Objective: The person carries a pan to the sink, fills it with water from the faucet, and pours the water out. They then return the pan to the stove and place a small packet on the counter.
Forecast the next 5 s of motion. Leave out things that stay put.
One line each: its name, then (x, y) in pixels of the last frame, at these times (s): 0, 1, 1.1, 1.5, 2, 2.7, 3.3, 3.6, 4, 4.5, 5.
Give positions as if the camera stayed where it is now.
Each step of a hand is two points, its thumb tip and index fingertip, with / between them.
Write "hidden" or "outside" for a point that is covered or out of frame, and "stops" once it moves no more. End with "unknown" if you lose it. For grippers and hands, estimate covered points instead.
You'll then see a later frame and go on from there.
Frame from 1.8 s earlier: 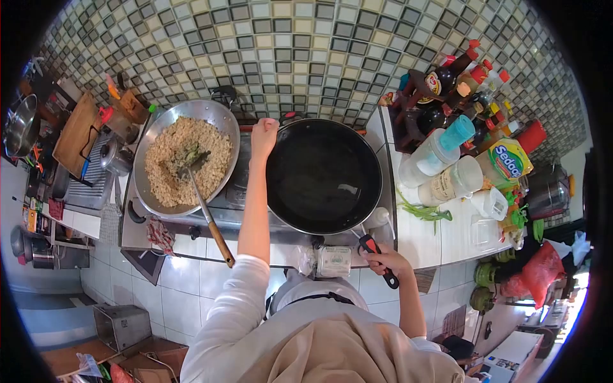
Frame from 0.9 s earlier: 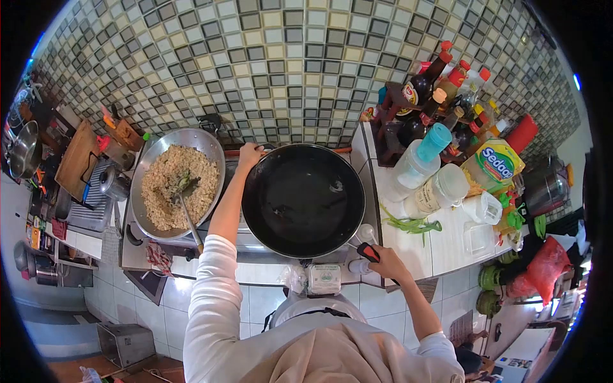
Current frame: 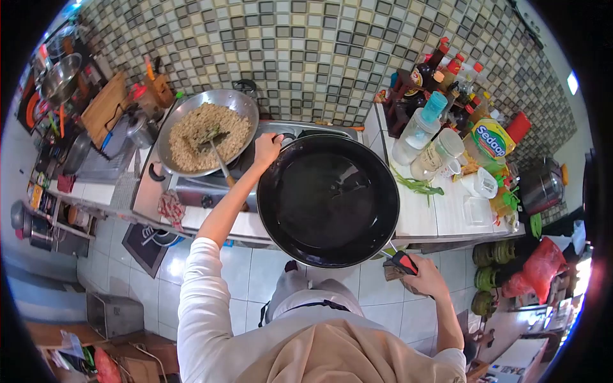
black pan with red-and-black handle: (328, 200) (199, 338) (175, 339) (110, 312) (70, 266) (49, 202) (53, 172) (54, 165) (56, 159) stops
left hand: (281, 136)/(277, 139) (136, 303)/(137, 301) (120, 308)/(123, 306) (82, 298)/(84, 297) (56, 268)/(59, 270) (42, 195)/(43, 197) (52, 157)/(52, 160) (55, 149)/(56, 149) (59, 139)/(60, 138) (56, 136)/(58, 134) (52, 138)/(55, 137)
right hand: (407, 277)/(409, 264) (313, 358)/(302, 342) (276, 360)/(264, 342) (157, 320)/(153, 309) (88, 251)/(89, 245) (59, 201)/(61, 196) (57, 182)/(59, 179) stops

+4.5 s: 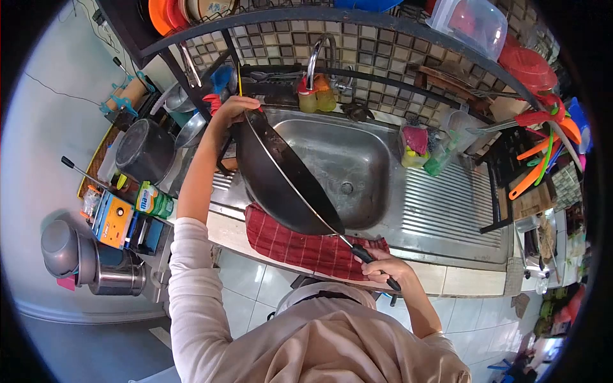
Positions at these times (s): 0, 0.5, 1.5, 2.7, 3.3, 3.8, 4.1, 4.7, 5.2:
black pan with red-and-black handle: (285, 176) (284, 181) (308, 179) (306, 190) (304, 198) stops
left hand: (258, 104)/(260, 101) (249, 107)/(255, 107) (260, 127)/(259, 123) (269, 128)/(260, 135) (267, 139)/(255, 145) stops
right hand: (365, 272)/(362, 261) (358, 272)/(354, 259) (346, 266)/(352, 262) (357, 275)/(358, 267) (364, 124)/(364, 113) (347, 80)/(346, 79) (344, 84)/(343, 83) (344, 90)/(344, 85) (345, 89)/(346, 82)

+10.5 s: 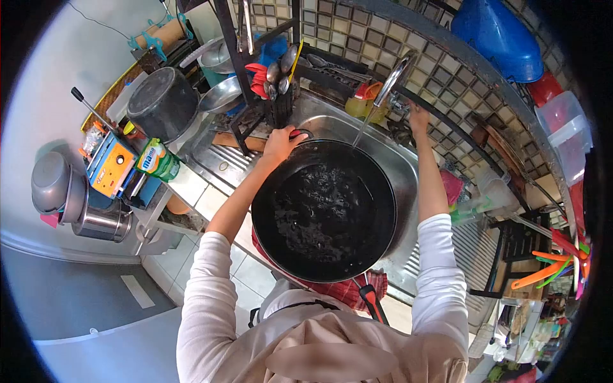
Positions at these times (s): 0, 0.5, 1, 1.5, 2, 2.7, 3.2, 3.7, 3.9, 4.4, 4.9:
black pan with red-and-black handle: (324, 211) (324, 211) (325, 211) (325, 212) (325, 214) (318, 241) (345, 286) (416, 363) (428, 382) outside outside
left hand: (306, 136)/(293, 134) (307, 135)/(295, 132) (309, 135)/(297, 132) (310, 136)/(298, 132) (309, 136)/(296, 132) (307, 154)/(297, 148) (355, 191)/(345, 182) (455, 289)/(450, 275) (470, 325)/(467, 315) (489, 369)/(490, 362) (500, 377)/(501, 372)
right hand: (407, 101)/(411, 100) (411, 87)/(410, 93) (411, 89)/(410, 93) (410, 139)/(418, 131) (358, 302)/(360, 293) (341, 344)/(347, 341) (340, 379)/(343, 375) outside outside outside outside

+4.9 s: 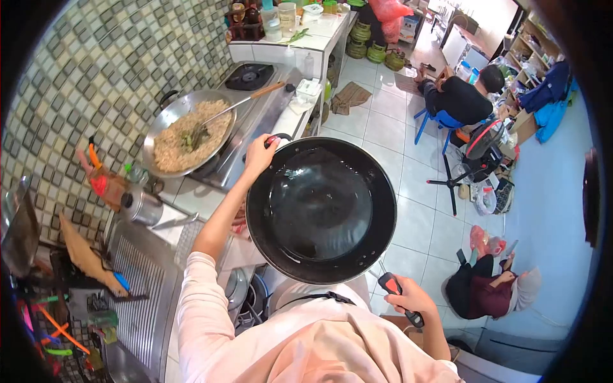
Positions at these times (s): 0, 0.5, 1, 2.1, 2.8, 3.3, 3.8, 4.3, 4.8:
black pan with red-and-black handle: (321, 211) (355, 111) (328, 66) (263, 56) (254, 58) (250, 53) (250, 51) (260, 33) (263, 38)
left hand: (279, 139)/(272, 139) (309, 82)/(303, 84) (283, 52)/(278, 57) (217, 61)/(214, 68) (216, 58)/(212, 64) (213, 39)/(210, 44) (271, 25)/(267, 26) (301, 43)/(296, 43) (307, 54)/(306, 57)
right hand: (390, 299)/(388, 290) (421, 156)/(418, 154) (386, 87)/(384, 88) (315, 54)/(314, 55) (300, 57)/(300, 59) (292, 65)/(291, 66) (293, 64)/(291, 66) (309, 63)/(305, 73) (332, 64)/(329, 71)

